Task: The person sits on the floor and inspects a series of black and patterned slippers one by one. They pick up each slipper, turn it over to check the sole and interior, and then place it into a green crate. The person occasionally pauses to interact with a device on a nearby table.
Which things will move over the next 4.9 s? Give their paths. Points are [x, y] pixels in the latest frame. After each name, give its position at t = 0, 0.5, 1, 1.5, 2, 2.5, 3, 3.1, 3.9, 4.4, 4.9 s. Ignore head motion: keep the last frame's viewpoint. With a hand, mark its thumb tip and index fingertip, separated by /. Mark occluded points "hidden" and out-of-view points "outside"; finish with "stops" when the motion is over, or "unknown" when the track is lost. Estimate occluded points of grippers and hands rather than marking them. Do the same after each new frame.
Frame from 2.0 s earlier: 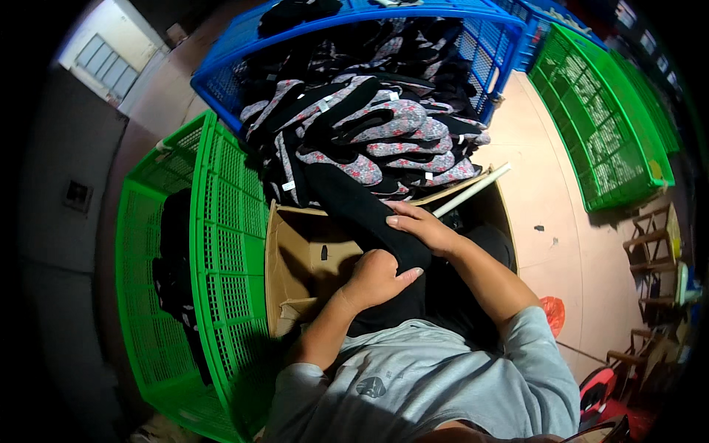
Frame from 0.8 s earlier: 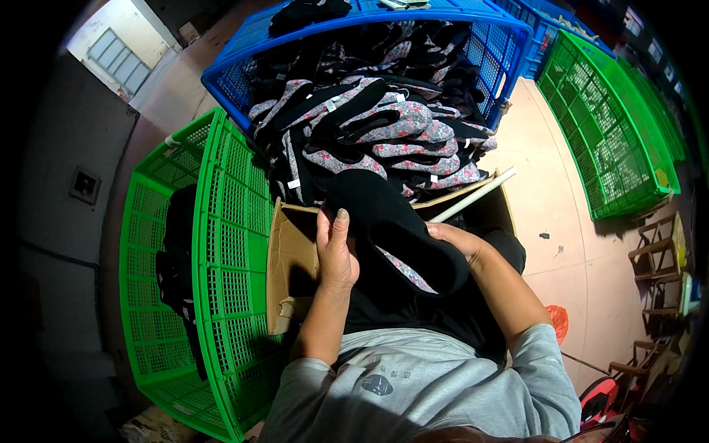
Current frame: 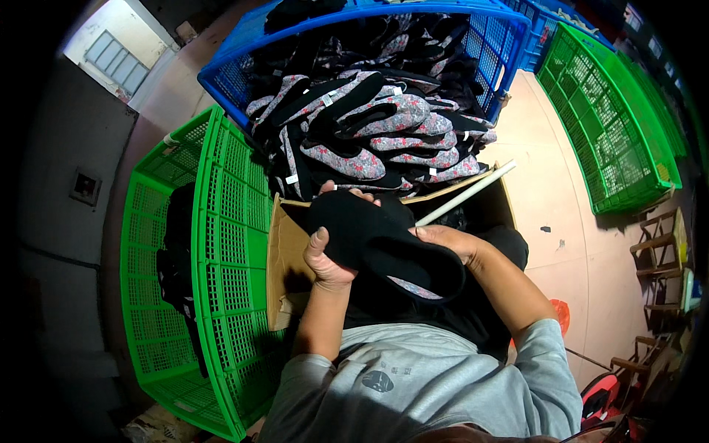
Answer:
black slipper with floral lining: [382, 244] [382, 243] [388, 249] [392, 246] [396, 239] [395, 242] [411, 233] [414, 228] [423, 239] [423, 236] [426, 230]
small black thread snips: hidden [438, 194] [410, 229] [413, 218] [414, 215] [413, 215] [424, 204] [429, 200] hidden hidden hidden
left hand: [324, 232]/[332, 183] [328, 208]/[332, 192] [341, 206]/[354, 198] [351, 207]/[367, 203] [368, 214]/[377, 204] [380, 214]/[372, 199] [427, 235]/[381, 199] [432, 237]/[384, 198] [431, 234]/[401, 220] [419, 223]/[401, 211] [431, 233]/[401, 200]
right hand: [414, 230]/[400, 241] [425, 208]/[422, 204] [402, 247]/[402, 237] [401, 235]/[398, 230] [402, 232]/[397, 224] [401, 233]/[399, 228] [409, 217]/[405, 214] [412, 215]/[407, 212] [412, 226]/[400, 221] [412, 217]/[401, 221] [419, 210]/[407, 211]

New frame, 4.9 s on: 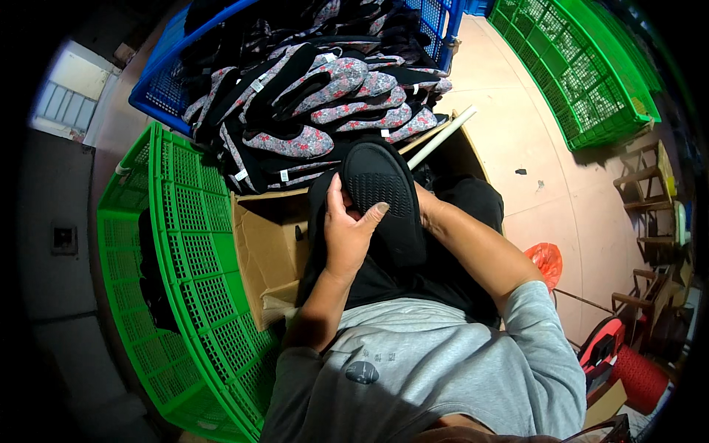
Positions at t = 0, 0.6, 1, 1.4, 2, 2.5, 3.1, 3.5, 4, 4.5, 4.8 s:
black slipper with floral lining: [383, 199] [384, 179] [383, 173] [341, 183] [344, 195] [112, 248] hidden hidden hidden hidden hidden
white plastic pipe: [441, 137] [441, 137] [441, 137] [441, 137] [441, 137] [441, 137] [441, 137] [441, 137] [441, 137] [441, 137] [418, 158]
small black thread snips: hidden hidden hidden [408, 143] [416, 140] [415, 142] [414, 143] [414, 144] [468, 127] hidden hidden
left hand: [386, 203]/[349, 173] [409, 220]/[360, 173] [401, 218]/[364, 180] [316, 187]/[338, 168] [318, 188]/[347, 173] [146, 266]/[147, 237] [237, 202]/[240, 190] [201, 206]/[195, 193] [152, 293]/[141, 304] [147, 304]/[146, 306] [152, 282]/[144, 274]
right hand: [372, 179]/[361, 182] [384, 160]/[372, 166] [385, 160]/[377, 160] [393, 145]/[389, 150] [400, 142]/[395, 146] [400, 145]/[396, 147] [401, 147]/[397, 148] [399, 148]/[396, 149] [454, 132]/[451, 128] [458, 140]/[447, 129] [437, 155]/[434, 150]

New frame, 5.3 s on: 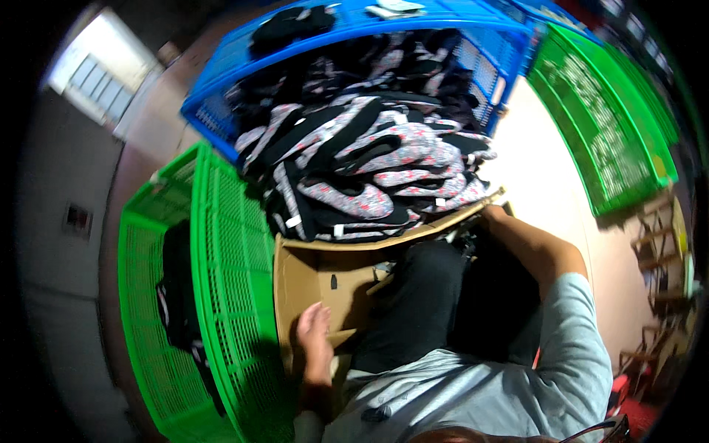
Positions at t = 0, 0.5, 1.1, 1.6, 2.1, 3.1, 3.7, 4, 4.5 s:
white plastic pipe: [452, 230] [444, 230] [401, 234] [299, 248] [123, 324] [178, 401] outside [163, 438] [144, 379]
small black thread snips: hidden hidden hidden hidden [412, 242] [413, 209] [406, 205] [415, 206] [424, 210]
left hand: [317, 313]/[316, 306] [355, 327]/[357, 320] [411, 298]/[411, 290] [432, 212]/[417, 198] [204, 287]/[183, 292] [182, 423]/[173, 405] outside outside [147, 368]/[148, 370]
right hand: [477, 208]/[474, 209] [485, 194]/[485, 198] [482, 171]/[479, 174] [456, 183]/[449, 192] [398, 251]/[391, 256] [404, 208]/[403, 211] [400, 206]/[397, 209] [406, 206]/[404, 207] [415, 211]/[413, 214]

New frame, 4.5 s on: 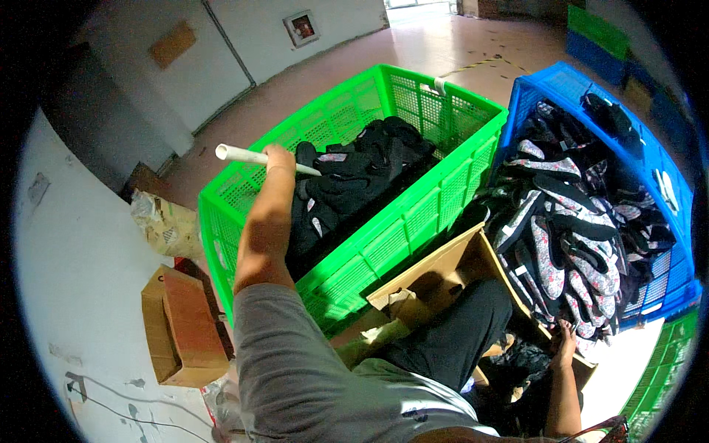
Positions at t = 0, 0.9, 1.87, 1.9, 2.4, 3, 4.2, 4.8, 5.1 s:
white plastic pipe: [268, 161] [282, 213] [295, 205] [298, 204] [446, 268] [435, 304] stops
small black thread snips: [568, 328] [563, 327] [558, 323] [557, 324] [560, 326] [559, 325] [559, 340] stops
black slipper with floral lining: hidden hidden hidden hidden hidden hidden [354, 135] [387, 144] [389, 143]
left hand: [287, 160]/[283, 162] [313, 200]/[311, 200] [281, 234]/[280, 231] [283, 237]/[282, 231] [420, 307]/[418, 285] [432, 295]/[440, 274] [372, 170]/[371, 167] [388, 191]/[386, 187] [390, 187]/[391, 178]
right hand: [565, 322]/[562, 322] [554, 328]/[553, 326] [550, 323]/[550, 319] [550, 323]/[550, 319] [552, 323]/[551, 319] [551, 328]/[551, 323] [553, 345]/[553, 339] [552, 340]/[551, 336] [552, 339]/[551, 335]

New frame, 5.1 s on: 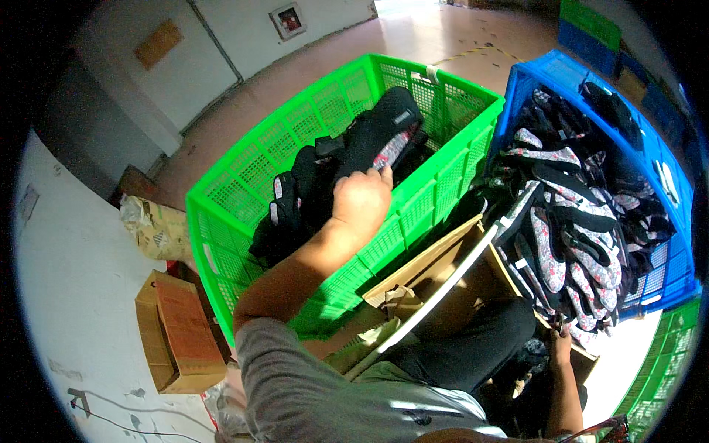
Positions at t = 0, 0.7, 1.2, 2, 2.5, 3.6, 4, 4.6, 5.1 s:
white plastic pipe: [434, 300] [450, 282] [364, 152] [300, 213] [249, 219] [241, 241] [191, 277] [238, 242] [296, 204]
small black thread snips: [558, 327] [556, 319] [556, 316] [563, 325] [552, 318] [551, 317] [545, 310] [549, 316] [553, 327]
left hand: [381, 183]/[383, 173] [423, 322]/[420, 300] [333, 242]/[317, 212] [338, 210]/[333, 211] [298, 217]/[289, 221] [290, 212]/[281, 220] [241, 283]/[238, 280] [295, 211]/[290, 208] [288, 220]/[287, 209]
right hand: [553, 331]/[552, 327] [549, 325]/[548, 320] [550, 316]/[549, 312] [555, 329]/[555, 325] [545, 322]/[543, 318] [546, 319]/[546, 315] [540, 318]/[539, 310] [548, 326]/[547, 320] [549, 333]/[548, 329]

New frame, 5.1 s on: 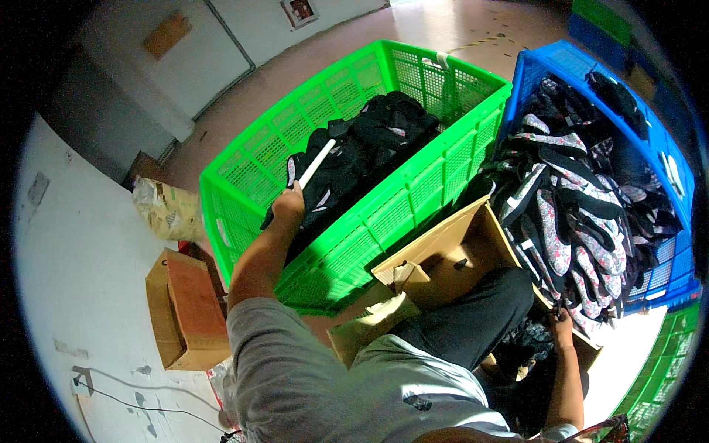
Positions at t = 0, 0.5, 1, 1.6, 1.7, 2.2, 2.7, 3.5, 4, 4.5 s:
white plastic pipe: [305, 179] [277, 219] [266, 219] [277, 181] [290, 180] [246, 235] [342, 156] [451, 211] [488, 252] [486, 264]
small black thread snips: [557, 310] [555, 303] [558, 306] [548, 302] [554, 305] [550, 307] [547, 311] [574, 322] [574, 336] [570, 327]
left hand: [297, 195]/[296, 184] [306, 190]/[298, 200] [289, 188]/[280, 202] [279, 185]/[278, 176] [295, 174]/[292, 169] [318, 224]/[315, 220] [343, 162]/[341, 154] [448, 219]/[468, 209] [494, 271]/[500, 271] [486, 269]/[491, 264]
right hand: [553, 317]/[552, 312] [554, 311]/[552, 309] [553, 312]/[551, 308] [544, 309]/[544, 305] [546, 311]/[546, 307] [548, 314]/[548, 307] [542, 316]/[545, 308] [567, 323]/[569, 316] [568, 336]/[569, 329] [564, 329]/[565, 321]

